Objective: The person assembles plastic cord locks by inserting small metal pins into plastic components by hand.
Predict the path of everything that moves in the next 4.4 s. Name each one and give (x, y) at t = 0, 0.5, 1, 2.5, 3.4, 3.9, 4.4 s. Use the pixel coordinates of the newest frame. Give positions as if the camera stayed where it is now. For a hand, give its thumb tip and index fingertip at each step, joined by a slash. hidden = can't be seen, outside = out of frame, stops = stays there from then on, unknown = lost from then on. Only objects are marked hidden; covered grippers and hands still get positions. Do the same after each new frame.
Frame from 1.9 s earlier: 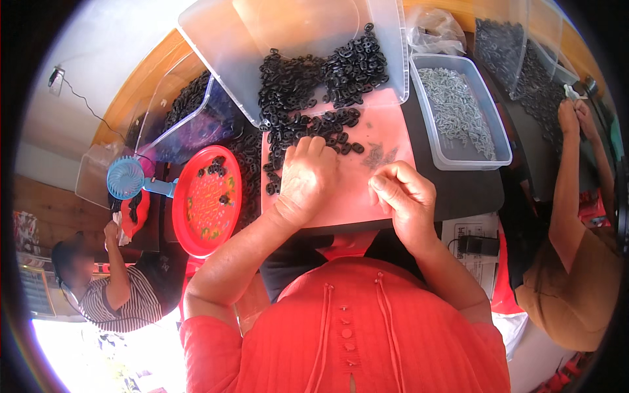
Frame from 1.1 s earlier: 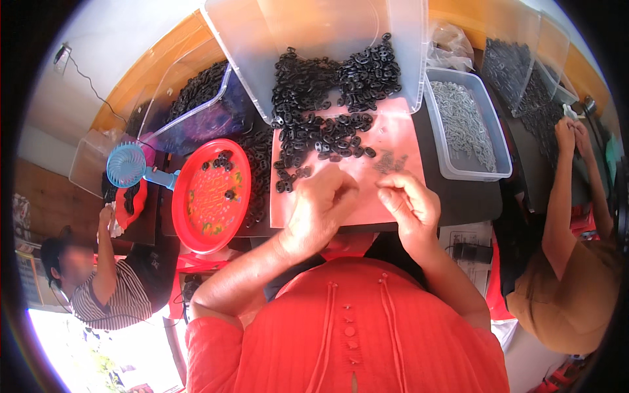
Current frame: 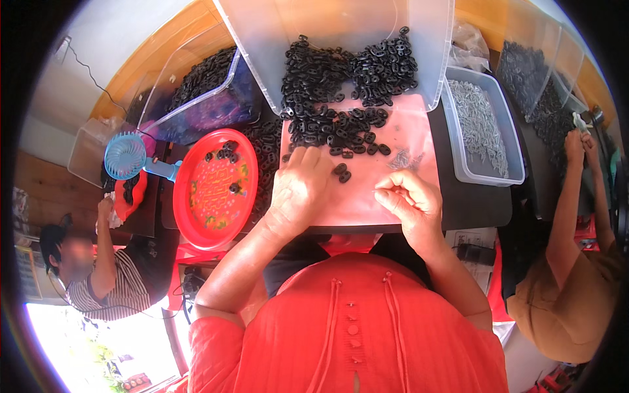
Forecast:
small metal spring pin: (376, 190) (377, 189) (377, 189) hidden (337, 194) stops
left hand: (324, 175)/(327, 168) (340, 161)/(337, 158) (336, 178)/(334, 174) (343, 209)/(341, 204) (329, 195)/(332, 194) (329, 196)/(333, 193) (332, 201)/(331, 199)
right hand: (379, 195)/(383, 191) (380, 192)/(383, 190) (381, 194)/(384, 191) (346, 195)/(352, 194) (344, 196)/(348, 195) stops

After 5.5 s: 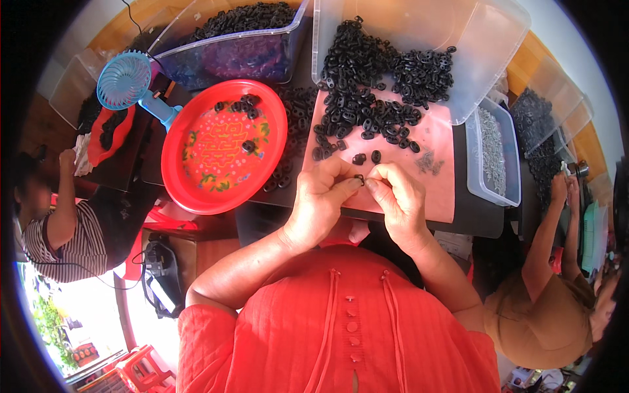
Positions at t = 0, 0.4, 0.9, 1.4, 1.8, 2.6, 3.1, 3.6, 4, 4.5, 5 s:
black oval cord lock housing: hidden hidden (376, 168) (376, 168) (376, 168) (378, 173) (374, 176) (369, 179) (364, 182) (367, 174) (365, 176)
black cord lock plunger: (359, 179) (358, 179) (349, 167) (352, 171) (341, 167) (347, 167) (342, 130) (347, 139) (341, 166) (352, 176) (350, 176)
small metal spring pin: (365, 179) (363, 176) (361, 173) (359, 169) (345, 167) hidden hidden hidden hidden hidden hidden
left hand: (356, 181)/(355, 181) (355, 181)/(354, 178) (347, 173)/(347, 173) (350, 174)/(348, 175) (337, 169)/(338, 167) (343, 168)/(344, 169) (333, 129)/(342, 134) (335, 137)/(346, 144) (331, 163)/(336, 165) (347, 176)/(348, 179) (346, 176)/(347, 178)
right hand: (371, 179)/(376, 181) (367, 182)/(373, 180) outside (432, 387)/outside (367, 332)/(351, 314) (386, 172)/(390, 167) (336, 201)/(335, 192) (333, 206)/(337, 199) (371, 179)/(369, 168) (373, 172)/(370, 162) (371, 172)/(367, 164)

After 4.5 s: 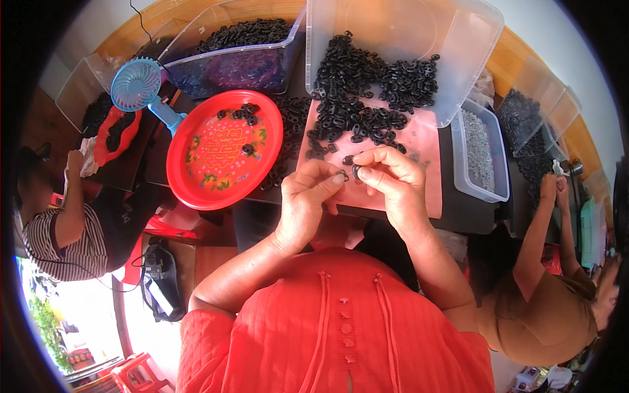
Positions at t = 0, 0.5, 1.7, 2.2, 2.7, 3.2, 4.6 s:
black oval cord lock housing: (357, 172) (355, 173) (350, 187) (351, 193) (342, 195) stops
black cord lock plunger: (344, 176) (342, 176) (347, 190) (346, 194) (339, 196) stops
left hand: (339, 176)/(340, 178) (338, 175)/(339, 178) (357, 202)/(354, 177) (361, 211)/(356, 185) (352, 211)/(346, 192) (351, 208)/(345, 189) (349, 208)/(341, 195)
right hand: (363, 171)/(360, 161) (361, 171)/(357, 163) (357, 174)/(359, 186) (358, 184)/(357, 196) (353, 187)/(347, 201) (351, 186)/(352, 197) (354, 188)/(352, 198)

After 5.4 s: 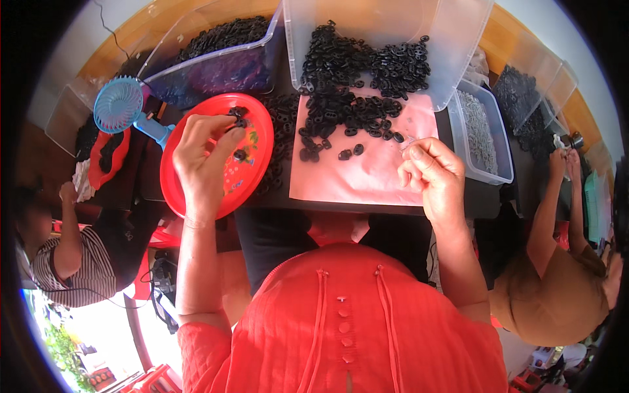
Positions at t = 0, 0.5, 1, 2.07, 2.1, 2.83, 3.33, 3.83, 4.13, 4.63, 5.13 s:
left hand: (240, 136)/(227, 124) (404, 193)/(415, 155) (343, 187)/(355, 159) (361, 160)/(365, 153) (362, 160)/(365, 153) (355, 160)/(360, 154) (358, 162)/(363, 156) (356, 163)/(362, 154) (354, 162)/(361, 155) (360, 158)/(362, 154) (362, 192)/(366, 195)
right hand: (415, 148)/(408, 157) (433, 155)/(437, 150) (411, 172)/(416, 160) (403, 164)/(410, 162) (403, 164)/(411, 162) stops

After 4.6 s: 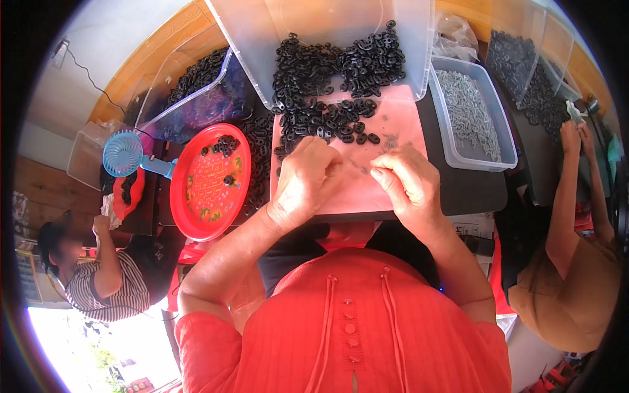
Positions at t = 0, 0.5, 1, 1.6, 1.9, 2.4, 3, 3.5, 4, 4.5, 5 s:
black cord lock plunger: hidden (308, 171) (308, 171) (325, 178) (330, 187) (331, 190) (343, 190) (339, 179) (330, 180) stops
small metal spring pin: hidden (346, 203) (341, 209) (351, 191) (354, 188) (355, 188) hidden hidden hidden hidden (332, 185)
left hand: (335, 166)/(335, 162) (335, 202)/(342, 204) (329, 208)/(332, 211) (317, 183)/(317, 175) (318, 186)/(319, 179) (326, 194)/(326, 185) (339, 189)/(341, 185) (339, 188)/(336, 182) (325, 185)/(327, 183) stops
right hand: (377, 171)/(383, 166) (355, 203)/(356, 196) (348, 207)/(350, 200) (359, 192)/(362, 186) (360, 191)/(365, 186) (364, 188)/(369, 186) (346, 182)/(352, 177) (347, 177)/(347, 179) (339, 179)/(338, 182) (336, 184)/(343, 185) (338, 185)/(343, 183)

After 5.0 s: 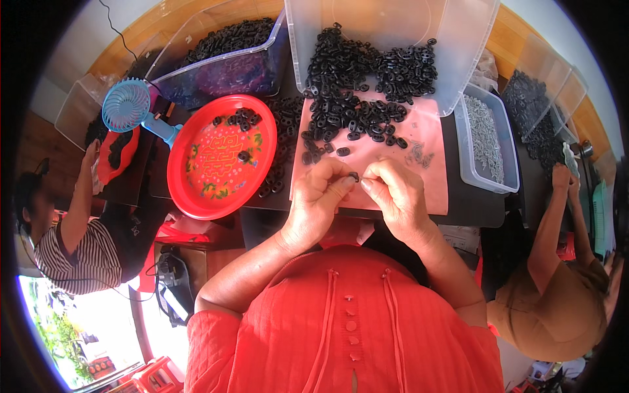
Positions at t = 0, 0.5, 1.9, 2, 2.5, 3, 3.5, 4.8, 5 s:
black cord lock plunger: (354, 177) (354, 179) (352, 180) (352, 180) (346, 188) (334, 177) (330, 137) (342, 165) (343, 167)
black oval cord lock housing: (343, 151) (343, 151) (343, 151) (343, 151) (342, 151) (351, 159) hidden (356, 160) (356, 162)
small metal spring pin: (361, 179) (358, 179) hidden hidden (354, 188) (339, 177) hidden hidden hidden
left hand: (349, 181)/(350, 179) (348, 185)/(349, 182) (348, 184)/(347, 183) (347, 186)/(347, 184) (342, 194)/(338, 190) (329, 179)/(331, 180) (321, 138)/(330, 140) (338, 169)/(341, 171) (340, 169)/(341, 173)
right hand: (366, 180)/(373, 179) (364, 181)/(370, 180) (360, 182)/(365, 179) (360, 184)/(366, 182) (354, 150)/(356, 147) (357, 161)/(360, 155) (327, 194)/(335, 185) (360, 158)/(362, 154) (361, 159)/(362, 155)

